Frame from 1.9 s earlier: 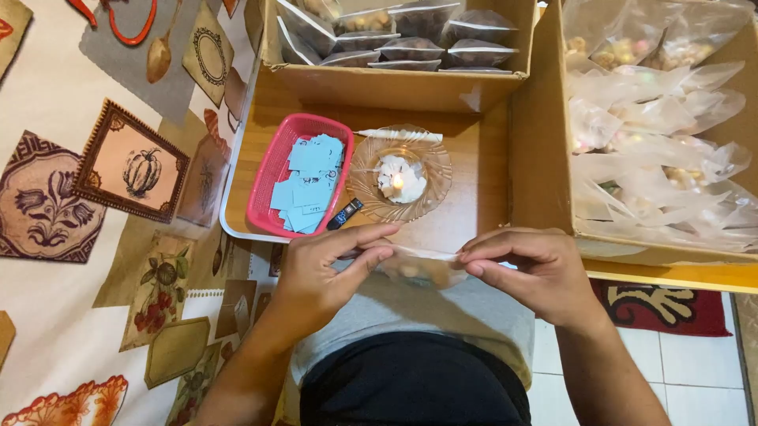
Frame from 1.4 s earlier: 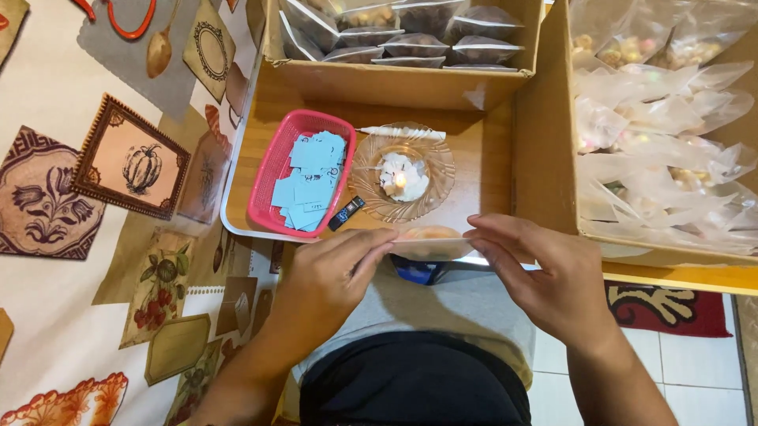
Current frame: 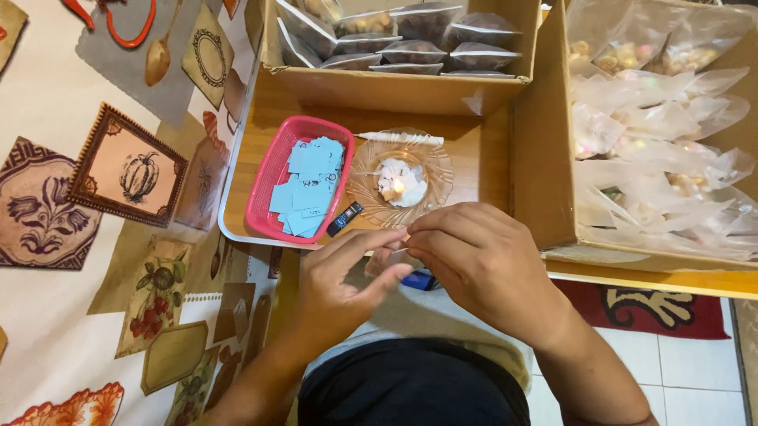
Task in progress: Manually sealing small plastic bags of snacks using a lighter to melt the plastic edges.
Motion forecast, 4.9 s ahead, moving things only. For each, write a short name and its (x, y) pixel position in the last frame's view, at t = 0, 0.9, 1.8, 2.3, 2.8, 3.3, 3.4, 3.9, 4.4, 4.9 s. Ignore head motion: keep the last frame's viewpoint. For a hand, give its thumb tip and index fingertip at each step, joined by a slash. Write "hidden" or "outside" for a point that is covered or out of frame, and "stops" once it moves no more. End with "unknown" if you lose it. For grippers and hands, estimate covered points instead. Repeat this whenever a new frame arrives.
clear snack bag with blue label: (397, 260) (416, 257) (422, 269) (422, 267) (421, 264) (417, 257) (418, 256) (410, 263) (412, 263) (416, 259)
left hand: (410, 272)/(403, 237) (381, 243)/(386, 242) (377, 256)/(387, 263) (384, 261)/(392, 257) (389, 254)/(391, 225) (384, 247)/(394, 249) (378, 261)/(389, 253) (404, 259)/(411, 258) (401, 256)/(407, 254) (382, 250)/(387, 249)
right hand: (409, 248)/(412, 243) (471, 240)/(464, 232) (476, 257)/(471, 260) (478, 261)/(469, 263) (473, 260)/(489, 250) (470, 248)/(463, 247) (467, 250)/(466, 250) (415, 263)/(416, 249) (423, 255)/(434, 251) (465, 248)/(461, 243)

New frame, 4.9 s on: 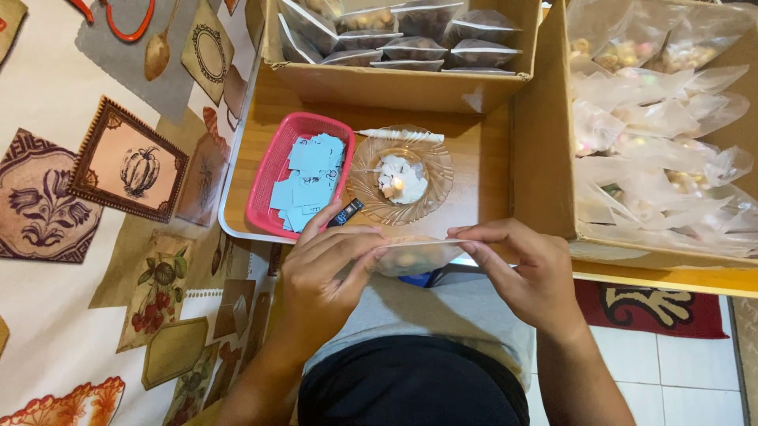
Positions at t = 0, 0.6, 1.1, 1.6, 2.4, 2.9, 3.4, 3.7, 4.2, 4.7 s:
clear snack bag with blue label: (416, 254) (422, 264) (426, 259) (414, 262) (424, 266) (424, 268) (411, 265) (411, 264) (414, 260) (415, 270)
left hand: (382, 245)/(387, 245) (378, 255)/(388, 259) (391, 262)/(397, 257) (389, 251)/(392, 234) (394, 255)/(389, 260) (399, 255)/(399, 260) (414, 266)/(414, 250) (410, 260)/(416, 255) (393, 252)/(396, 252) (385, 251)/(391, 247)
right hand: (465, 244)/(460, 239) (479, 253)/(471, 260) (480, 247)/(466, 255) (462, 265)/(461, 252) (472, 254)/(478, 258) (445, 287)/(449, 243) (416, 256)/(418, 261) (421, 252)/(423, 258) (453, 256)/(450, 254) (468, 258)/(464, 251)

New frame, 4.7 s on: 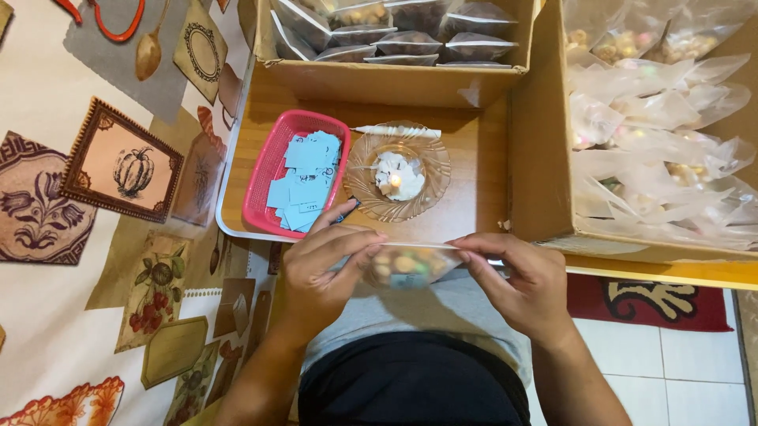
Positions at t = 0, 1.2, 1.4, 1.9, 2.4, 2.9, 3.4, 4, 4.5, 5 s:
clear snack bag with blue label: (409, 265) (420, 258) (412, 257) (414, 250) (406, 259) (409, 259) (403, 263) (389, 269) (386, 269) (413, 267)
left hand: (378, 246)/(384, 242) (384, 247)/(391, 243) (381, 248)/(388, 243) (383, 242)/(385, 241) (390, 235)/(384, 239) (407, 242)/(407, 242) (399, 246)/(405, 240) (370, 236)/(376, 235) (361, 233)/(368, 235) (385, 234)/(386, 242)
right hand: (463, 253)/(458, 245) (470, 249)/(453, 252) (455, 259)/(447, 254) (460, 239)/(454, 240) (461, 248)/(461, 249) (416, 238)/(414, 238) (413, 252)/(414, 246) (437, 257)/(430, 251) (439, 244)/(435, 242) (442, 221)/(440, 225)

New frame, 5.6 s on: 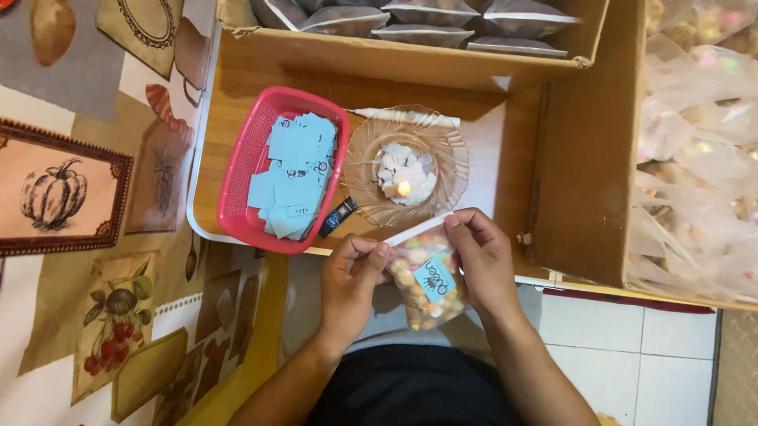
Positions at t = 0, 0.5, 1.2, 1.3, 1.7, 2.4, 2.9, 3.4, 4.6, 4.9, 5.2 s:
clear snack bag with blue label: (426, 275) (430, 253) (434, 230) (434, 228) (431, 228) (425, 234) (419, 241) (415, 248) (429, 327) (445, 330) (434, 353)
left hand: (385, 245)/(385, 254) (382, 234)/(384, 243) (387, 222)/(386, 229) (388, 222)/(387, 228) (384, 226)/(381, 229) (376, 234)/(375, 238) (370, 240)/(369, 243) (367, 252)/(364, 261) (409, 312)/(415, 309) (414, 340)/(426, 336) (403, 336)/(416, 335)
right hand: (450, 223)/(444, 229) (445, 196)/(436, 204) (440, 174)/(436, 181) (441, 171)/(437, 174) (437, 174)/(431, 175) (428, 181)/(422, 182) (420, 188)/(418, 192) (408, 191)/(410, 203) (475, 313)/(476, 293) (479, 334)/(483, 333) (474, 345)/(478, 322)

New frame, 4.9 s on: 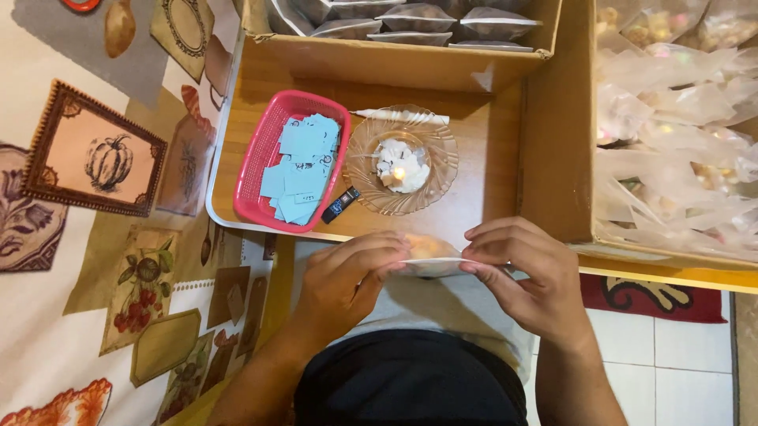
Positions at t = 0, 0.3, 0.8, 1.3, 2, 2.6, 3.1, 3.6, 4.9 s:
clear snack bag with blue label: (429, 257) (418, 273) (423, 269) (421, 268) (413, 267) (386, 242) (370, 212) (368, 196) (374, 202)
left hand: (401, 259)/(412, 259) (392, 258)/(403, 258) (402, 255)/(411, 256) (408, 253)/(417, 253) (415, 248)/(418, 244) (367, 206)/(372, 209) (355, 168)/(364, 177) (366, 150)/(370, 163) (378, 154)/(383, 167)
right hand: (459, 265)/(462, 262) (454, 269)/(454, 245) (443, 265)/(446, 245) (435, 260)/(439, 239) (419, 251)/(418, 248) (410, 208)/(411, 205) (404, 195)/(400, 199) (409, 186)/(401, 199) (420, 195)/(414, 206)

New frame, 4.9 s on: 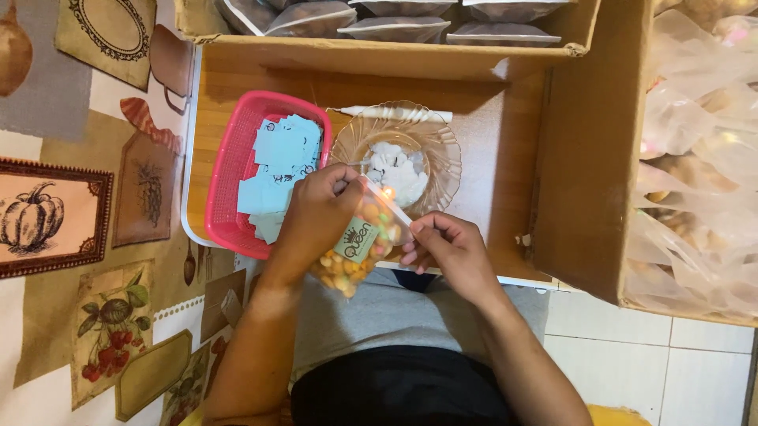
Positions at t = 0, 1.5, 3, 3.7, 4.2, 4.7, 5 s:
clear snack bag with blue label: (359, 238) (377, 297) (387, 352) (383, 346) (391, 337) (385, 293) (374, 264)
left hand: (361, 184)/(368, 197) (364, 250)/(373, 258) (372, 335)/(388, 331) (367, 327)/(384, 329) (372, 306)/(386, 308) (390, 282)/(370, 226) (373, 245)/(359, 202)
right hand: (414, 225)/(407, 236) (428, 288)/(425, 295) (389, 332)/(398, 328) (382, 337)/(384, 330) (403, 311)/(405, 309) (410, 245)/(408, 243) (401, 220)/(399, 225)

